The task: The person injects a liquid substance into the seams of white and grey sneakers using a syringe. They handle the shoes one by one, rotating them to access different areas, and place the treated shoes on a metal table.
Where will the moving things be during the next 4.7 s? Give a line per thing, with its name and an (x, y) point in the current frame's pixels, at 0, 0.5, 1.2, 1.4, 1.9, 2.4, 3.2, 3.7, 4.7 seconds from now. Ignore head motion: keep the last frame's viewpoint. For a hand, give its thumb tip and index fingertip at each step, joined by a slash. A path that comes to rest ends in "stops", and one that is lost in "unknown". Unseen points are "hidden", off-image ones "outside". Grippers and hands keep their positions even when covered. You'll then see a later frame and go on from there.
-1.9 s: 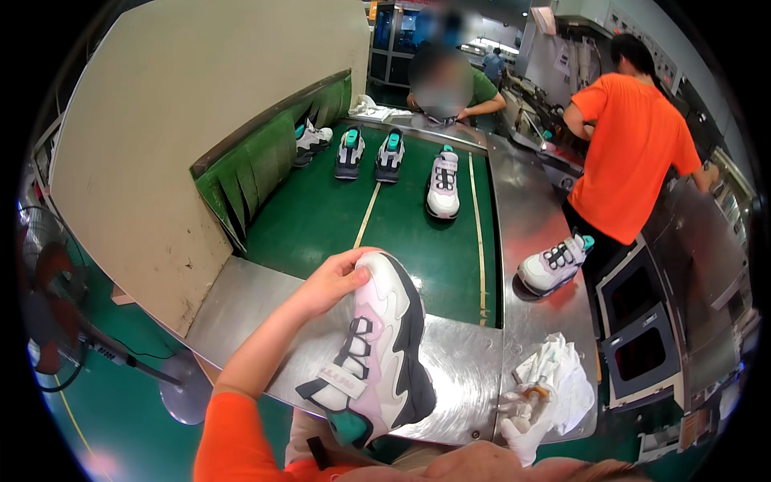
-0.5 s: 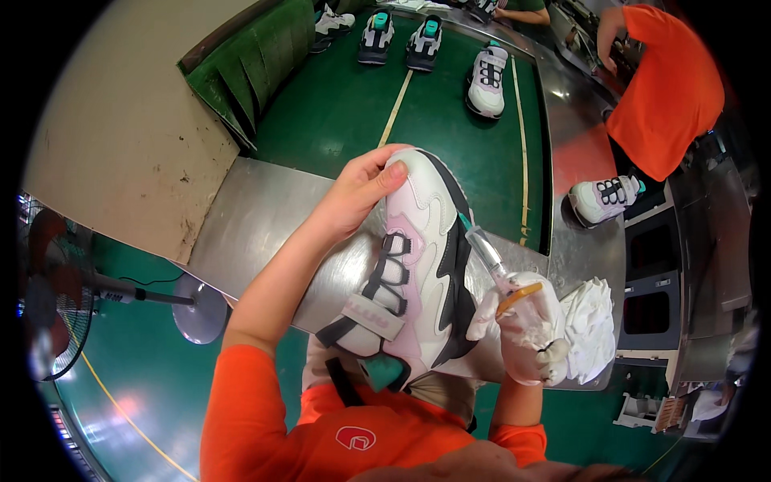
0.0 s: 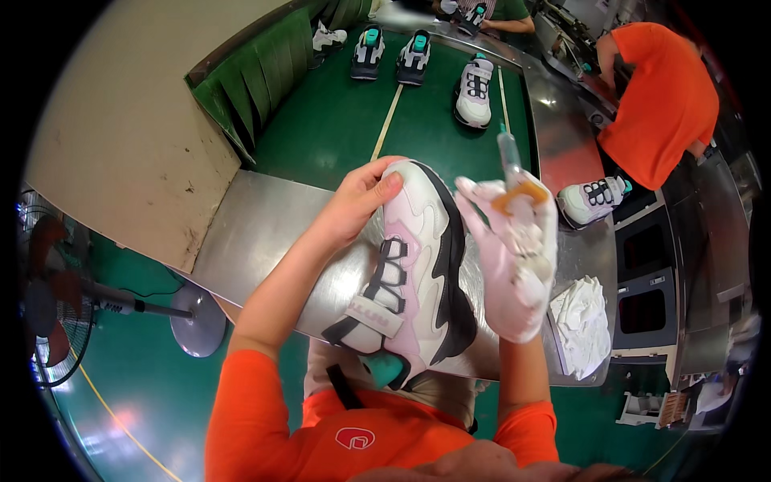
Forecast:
syringe with green tip: (516, 178) (564, 238) (569, 341) (568, 341) (573, 344) (575, 342) (566, 331) (543, 371) (523, 361)
white and grey sneaker: (412, 275) (409, 275) (509, 113) (508, 102) (510, 112) stops
white and grey sneaker: (473, 93) (473, 93) (473, 93) (473, 93) (470, 87) (491, 87) (516, 92) (516, 92) hidden
white and grey sneaker: (592, 200) (592, 200) (592, 200) (592, 200) (592, 200) (592, 200) (582, 208) (469, 323) (413, 344)
left hand: (400, 174)/(415, 167) (393, 171)/(406, 165) (462, 101)/(455, 113) (500, 123)/(494, 135) (466, 115)/(440, 96) (485, 113)/(464, 85) (570, 224)/(570, 176) (459, 385)/(464, 334) (379, 376)/(400, 371)
right hand: (506, 269)/(518, 172) (551, 304)/(565, 227) (527, 366)/(561, 340) (525, 363)/(562, 338) (525, 330)/(554, 308) (521, 321)/(551, 305) (531, 344)/(565, 322) (517, 391)/(546, 356) (588, 413)/(526, 360)

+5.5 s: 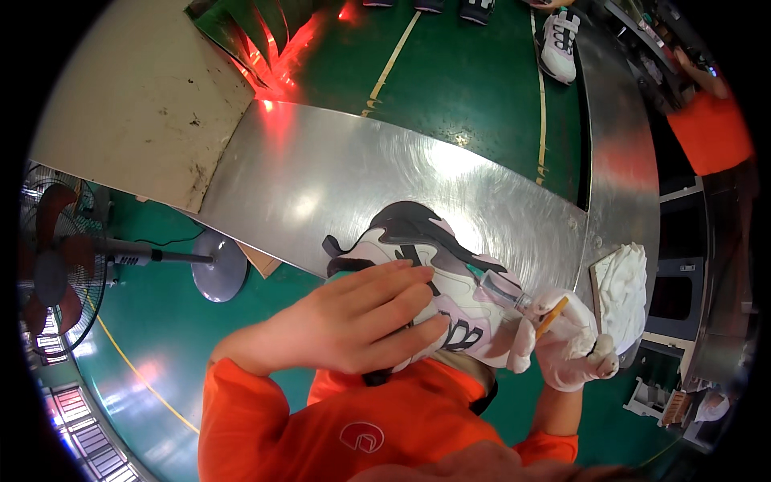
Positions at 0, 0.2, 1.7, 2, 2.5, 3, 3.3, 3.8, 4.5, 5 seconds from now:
syringe with green tip: (520, 300) (518, 298) (554, 347) (550, 359) (547, 372) (528, 376) (511, 360) (493, 352) (558, 358) (584, 262)
white and grey sneaker: (434, 283) (435, 282) (461, 313) (455, 317) (466, 320) (479, 316) (507, 306) (513, 290) (567, 345) (541, 294)
left hand: (410, 324)/(438, 317) (409, 323)/(437, 318) (400, 344)/(415, 323) (404, 355)/(406, 336) (404, 351)/(410, 335) (410, 345)/(425, 318) (427, 317)/(447, 268) (428, 314)/(461, 235) (550, 323)/(565, 276) (500, 190)/(502, 153)
right hand: (611, 376)/(534, 302) (608, 366)/(534, 289) (611, 413)/(561, 350) (601, 430)/(560, 385) (582, 446)/(540, 370) (495, 466)/(524, 385) (467, 435)/(502, 383) (450, 419)/(483, 375) (512, 422)/(545, 395) (617, 389)/(583, 264)

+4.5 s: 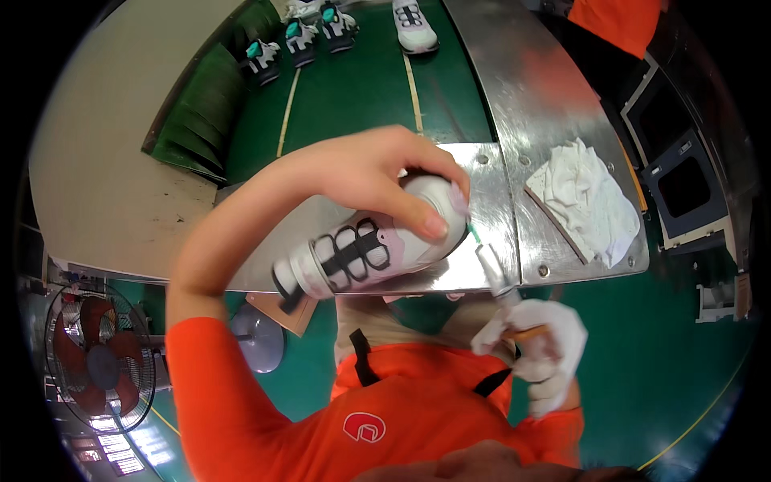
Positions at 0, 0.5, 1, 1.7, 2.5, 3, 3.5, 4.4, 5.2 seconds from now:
syringe with green tip: (500, 284) (397, 175) (426, 184) (547, 198) (580, 253) (560, 213) (561, 258) (572, 236) (443, 235)
white and grey sneaker: (373, 243) (356, 220) (359, 209) (384, 222) (388, 25) (384, 33) stops
white and grey sneaker: hidden hidden (511, 60) (511, 60) (511, 60) (505, 74) (348, 219) (366, 264) (357, 254)
left hand: (430, 246)/(448, 202) (323, 170)/(350, 143) (321, 160)/(346, 144) (336, 186)/(345, 177) (383, 39)/(390, 57) (462, 69)/(467, 88) (330, 279)/(347, 278) (328, 293)/(334, 286) unknown
right hand: (487, 370)/(494, 327) (485, 268)/(427, 179) (536, 264)/(446, 190) (522, 256)/(547, 203) (518, 295)/(557, 250) (517, 243)/(555, 210) (521, 313)/(557, 259) (560, 283)/(566, 232) (564, 258)/(468, 236)

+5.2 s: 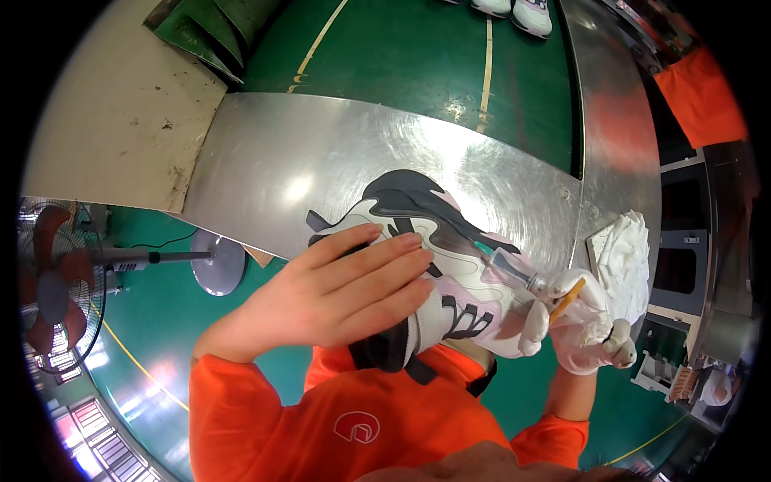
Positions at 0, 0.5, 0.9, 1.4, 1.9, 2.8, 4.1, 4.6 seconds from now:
syringe with green tip: (525, 275) (532, 277) (552, 298) (563, 317) (563, 340) (555, 371) hidden hidden
white and grey sneaker: (449, 280) (444, 269) (454, 277) (474, 292) (486, 314) (490, 327) (462, 238) (556, 314)
right hand: (627, 361)/(546, 286) (627, 356)/(552, 277) (634, 377)/(568, 298) (622, 392)/(576, 320) (610, 410)/(566, 345) (560, 452)/(546, 365) (500, 357)/(508, 322) (621, 270)/(623, 246)

